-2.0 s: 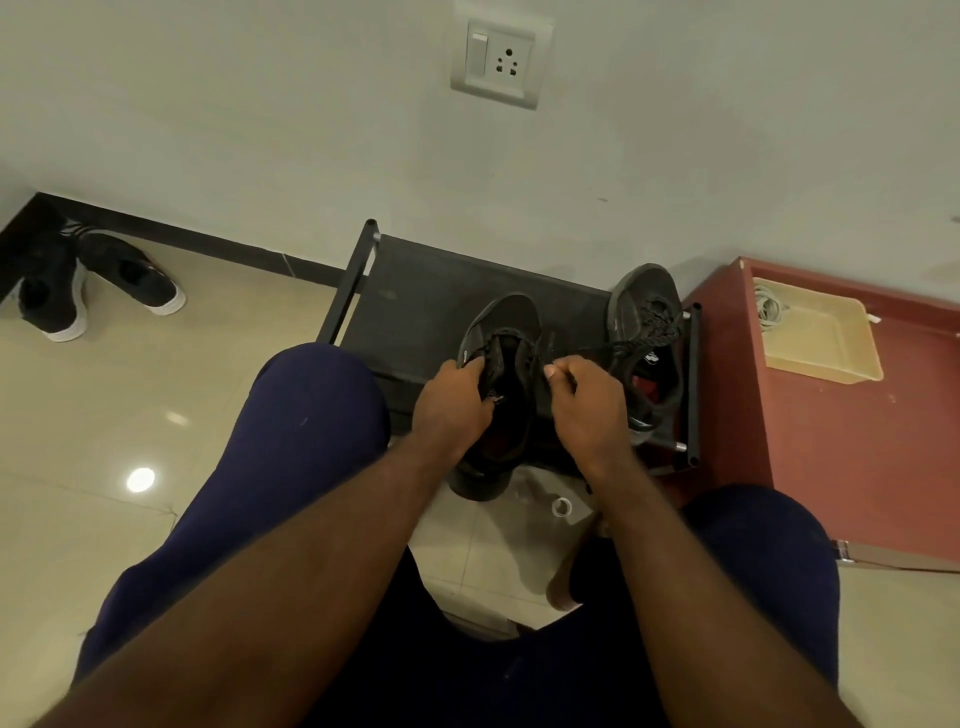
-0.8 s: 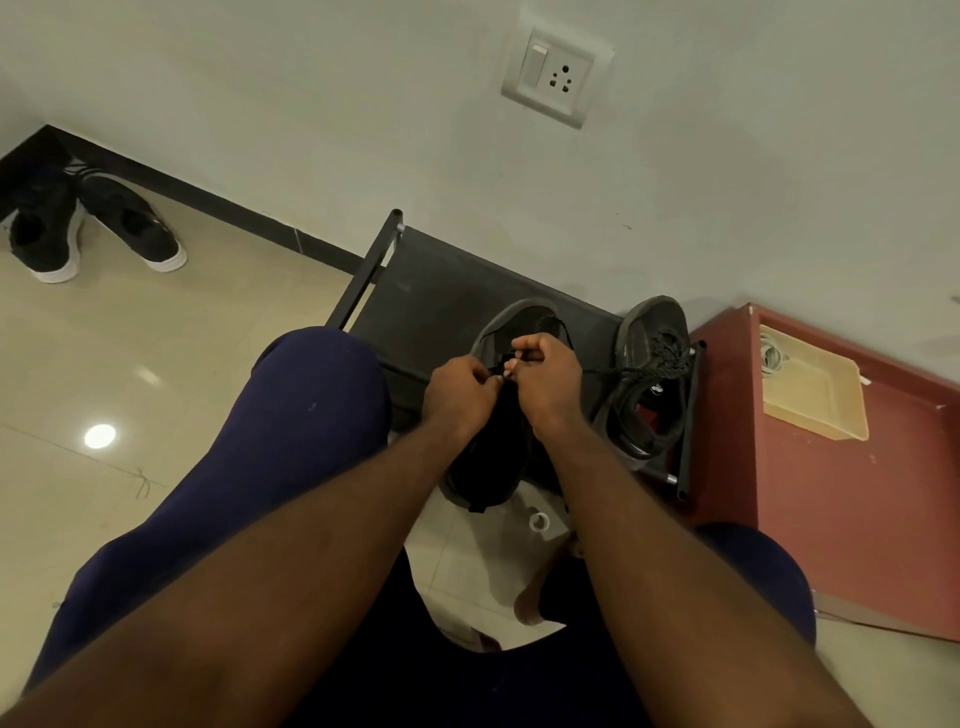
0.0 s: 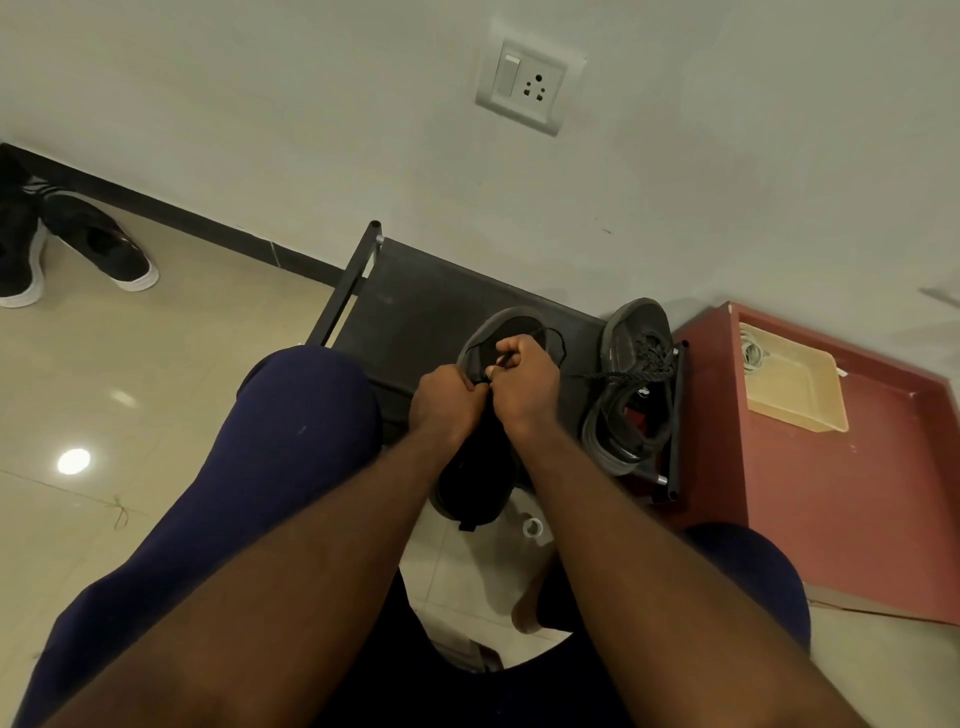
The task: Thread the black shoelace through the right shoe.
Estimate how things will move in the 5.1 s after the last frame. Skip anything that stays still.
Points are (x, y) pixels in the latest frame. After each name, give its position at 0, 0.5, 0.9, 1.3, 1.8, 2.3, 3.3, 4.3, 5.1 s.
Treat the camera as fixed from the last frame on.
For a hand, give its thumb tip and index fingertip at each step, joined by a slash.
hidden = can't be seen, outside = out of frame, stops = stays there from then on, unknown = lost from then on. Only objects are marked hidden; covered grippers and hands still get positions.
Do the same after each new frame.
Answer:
left hand: (485, 383)/(475, 398) (480, 387)/(475, 401) (490, 404)/(470, 395) (488, 403)/(465, 391) (489, 402)/(464, 388) (496, 451)/(464, 390) (491, 467)/(465, 401) (495, 460)/(469, 397) (497, 451)/(467, 395)
right hand: (496, 369)/(498, 350) (488, 377)/(492, 360) (504, 377)/(504, 360) (503, 371)/(506, 361) (498, 371)/(500, 360) (495, 378)/(494, 366) (484, 369)/(490, 374) (493, 382)/(497, 392) (497, 375)/(497, 396)

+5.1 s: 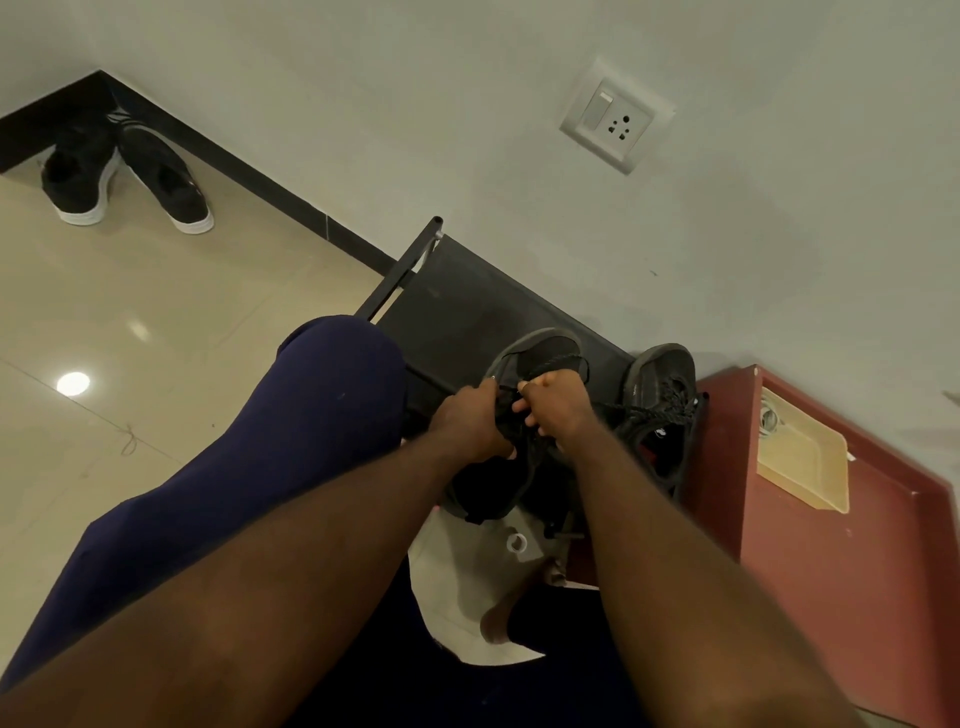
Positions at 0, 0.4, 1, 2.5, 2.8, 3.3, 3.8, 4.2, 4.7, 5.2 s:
black shoelace: (516, 389) (515, 391) (511, 390) (515, 388) (512, 387) (510, 396) (502, 390) (505, 396) (533, 390) (552, 400)
left hand: (515, 456)/(495, 398) (512, 459)/(495, 405) (511, 456)/(495, 401) (502, 456)/(497, 411) (504, 458)/(500, 405) (505, 455)/(500, 402) (504, 453)/(500, 417) (504, 458)/(498, 410) (509, 446)/(512, 374) (502, 456)/(513, 372)
right hand: (528, 385)/(523, 405) (526, 394)/(529, 405) (521, 392)/(515, 407) (519, 406)/(520, 419) (521, 387)/(522, 405) (516, 400)/(520, 416) (505, 391)/(509, 407) (500, 409)/(509, 426) (521, 416)/(515, 427) (562, 419)/(552, 416)

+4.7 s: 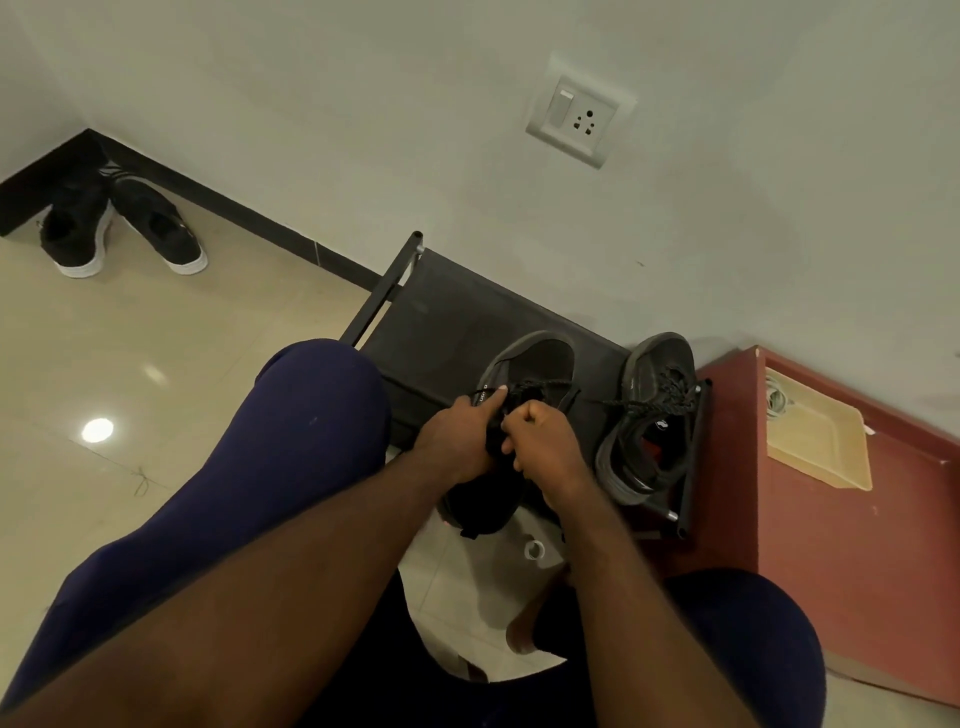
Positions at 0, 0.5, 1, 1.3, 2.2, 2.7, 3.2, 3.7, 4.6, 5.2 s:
black shoelace: (523, 395) (539, 403) (539, 413) (540, 412) (530, 423) (552, 422) (534, 410) (527, 394) (521, 392) (541, 358)
left hand: (505, 453)/(502, 380) (499, 464)/(503, 378) (504, 463)/(501, 376) (503, 460)/(500, 376) (503, 458)/(498, 377) (499, 453)/(499, 377) (507, 457)/(498, 377) (510, 447)/(500, 375) (488, 379)/(467, 393) (542, 318)/(556, 332)
right hand: (514, 422)/(509, 434) (552, 421)/(541, 419) (555, 443)/(555, 460) (555, 431)/(550, 446) (509, 488)/(538, 516) (531, 448)/(568, 515) (558, 435)/(563, 435) (519, 413)/(519, 416) (531, 461)/(546, 425) (526, 366)/(529, 350)

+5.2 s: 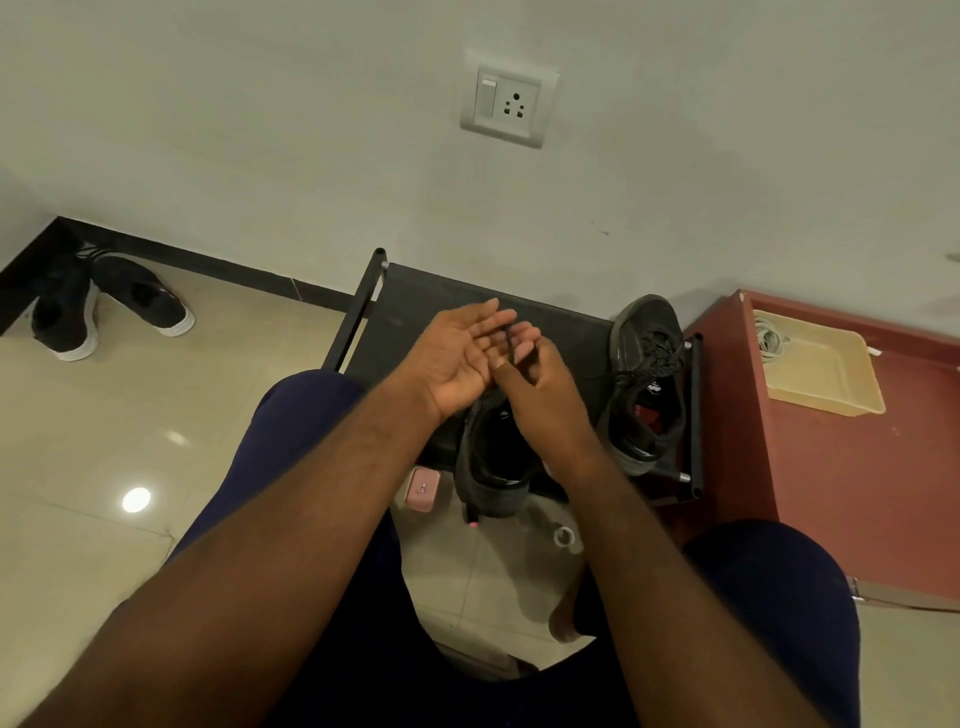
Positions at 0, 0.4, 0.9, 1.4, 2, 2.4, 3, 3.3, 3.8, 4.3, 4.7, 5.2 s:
black lace-up shoe: (497, 420) (497, 420) (497, 420) (505, 421) (514, 420) (516, 421) (514, 429) stops
black shoelace: (509, 348) (501, 366) (521, 378) (538, 368) (537, 392) (550, 392) (539, 395) (536, 396) (537, 397) (533, 395) (531, 399) (536, 407)
left hand: (500, 309)/(520, 320) (422, 317)/(420, 323) (490, 337)/(494, 353) (549, 375)/(509, 354) (523, 434)/(512, 401) (517, 442)/(534, 397) (517, 457)/(534, 411) (515, 458)/(533, 413) (516, 458)/(530, 412) (517, 454)/(526, 416) (513, 450)/(527, 432) (511, 464)/(533, 417)
right hand: (494, 359)/(497, 343) (581, 358)/(578, 389) (561, 393)/(541, 399) (590, 407)/(589, 384) (547, 419)/(540, 427) (569, 417)/(572, 410) (554, 411)/(554, 412) (550, 414)/(551, 415) (548, 420)/(545, 424) (544, 407)/(539, 419) (531, 415)/(532, 432) (539, 433)/(537, 451)

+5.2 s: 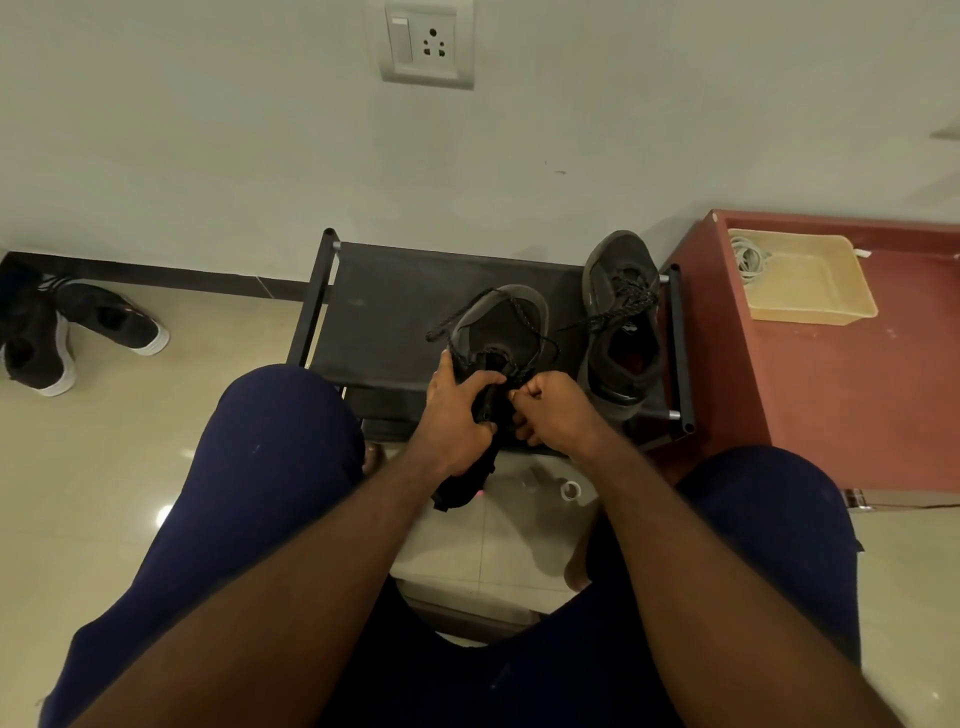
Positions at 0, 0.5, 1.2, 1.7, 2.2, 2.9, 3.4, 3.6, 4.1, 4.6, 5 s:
black shoelace: (507, 368) (507, 353) (494, 358) (499, 356) (515, 346) (509, 358) (509, 384) (510, 363) (517, 376) (489, 362) (491, 359)
left hand: (490, 429)/(505, 378) (491, 415)/(501, 368) (499, 411)/(499, 366) (497, 413)/(498, 366) (497, 409)/(498, 366) (497, 407)/(499, 364) (497, 407)/(497, 363) (498, 407)/(494, 361) (499, 405)/(500, 361) (465, 352)/(462, 357) (471, 354)/(456, 369)
right hand: (514, 393)/(514, 412) (543, 381)/(515, 379) (515, 394)/(517, 417) (536, 368)/(544, 381) (542, 344)/(524, 361) (543, 354)/(559, 386) (538, 430)/(556, 448) (531, 371)/(541, 356) (557, 378)/(557, 392) (505, 368)/(513, 382) (511, 371)/(506, 373)

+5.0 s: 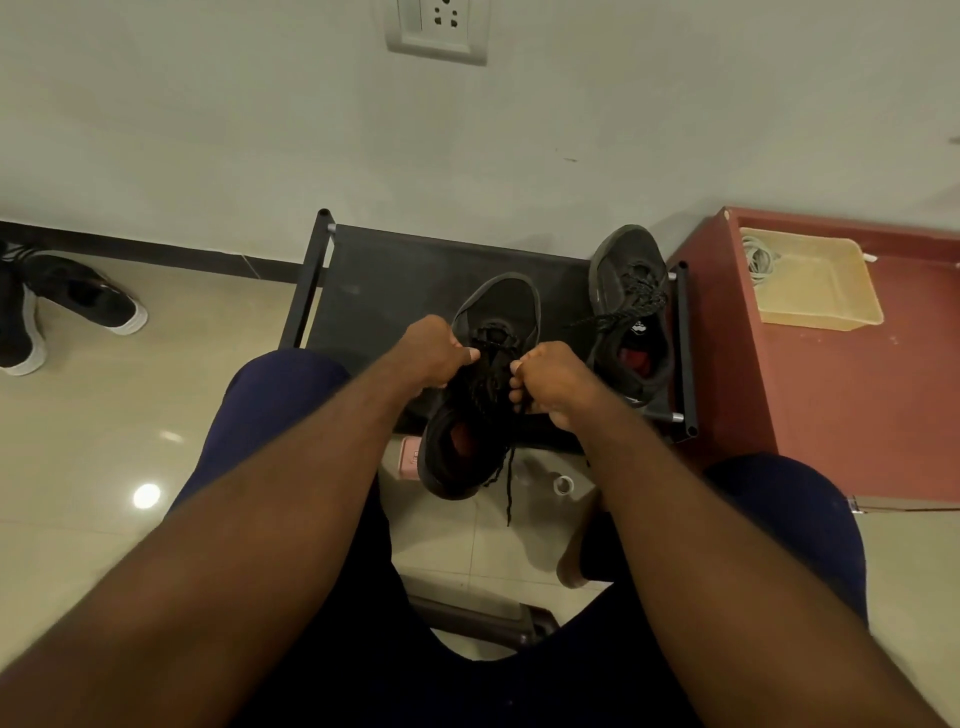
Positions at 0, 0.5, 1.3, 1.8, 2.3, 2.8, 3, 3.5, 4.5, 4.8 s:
black shoelace: (497, 356) (487, 342) (480, 326) (490, 312) (484, 311) (501, 350) (491, 341) (514, 359) (502, 340) (493, 329)
left hand: (475, 350)/(459, 366) (452, 344)/(463, 352) (347, 269)/(328, 255) (499, 323)/(505, 297) (441, 306)/(449, 303) (503, 334)/(505, 339) (448, 308)/(451, 301) (511, 345)/(507, 373) (480, 372)/(465, 356) (470, 378)/(468, 351)
right hand: (516, 369)/(512, 371) (516, 353)/(511, 356) (516, 348)/(516, 353) (508, 314)/(504, 307) (526, 324)/(524, 323) (512, 352)/(495, 356) (526, 373)/(514, 371) (524, 368)/(503, 362) (540, 367)/(521, 373) (576, 296)/(544, 299)

